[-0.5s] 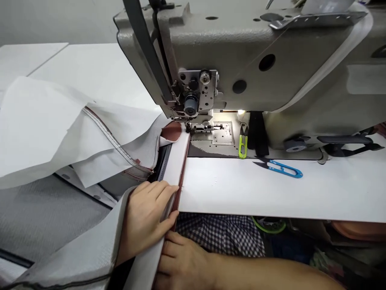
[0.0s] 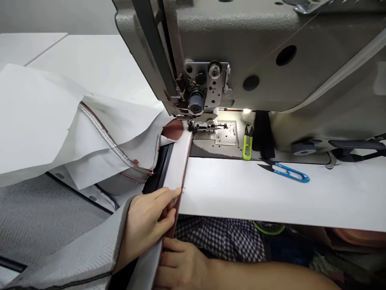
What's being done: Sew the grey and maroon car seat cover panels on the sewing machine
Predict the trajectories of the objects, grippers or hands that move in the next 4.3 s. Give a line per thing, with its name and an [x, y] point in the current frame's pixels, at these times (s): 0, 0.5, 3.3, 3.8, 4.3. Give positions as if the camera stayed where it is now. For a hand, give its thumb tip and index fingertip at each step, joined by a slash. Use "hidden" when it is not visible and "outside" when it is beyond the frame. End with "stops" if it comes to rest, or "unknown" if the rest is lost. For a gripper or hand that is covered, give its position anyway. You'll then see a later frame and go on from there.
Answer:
grey and maroon car seat cover: [75, 189] [69, 182] outside outside outside
left hand: [170, 206]/[182, 197] [173, 203]/[185, 196] [154, 179]/[156, 182] unknown
right hand: [147, 288]/outside outside/[159, 279] [177, 199]/[180, 198] unknown

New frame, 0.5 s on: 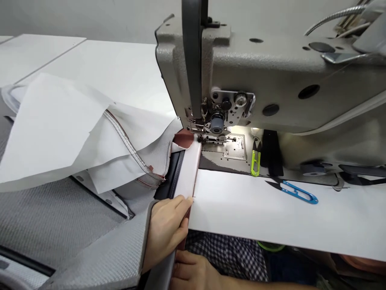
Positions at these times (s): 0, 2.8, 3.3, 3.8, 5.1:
grey and maroon car seat cover: [81, 189] [25, 168] outside outside [95, 156]
left hand: [181, 216]/[192, 209] [164, 191]/[165, 193] unknown
right hand: outside [185, 211]/[187, 210] unknown

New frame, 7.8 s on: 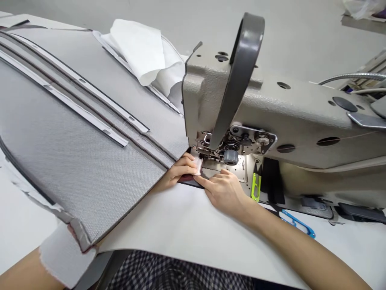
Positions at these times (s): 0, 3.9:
right hand: [210, 184]/[196, 178] [142, 193]/[115, 172]

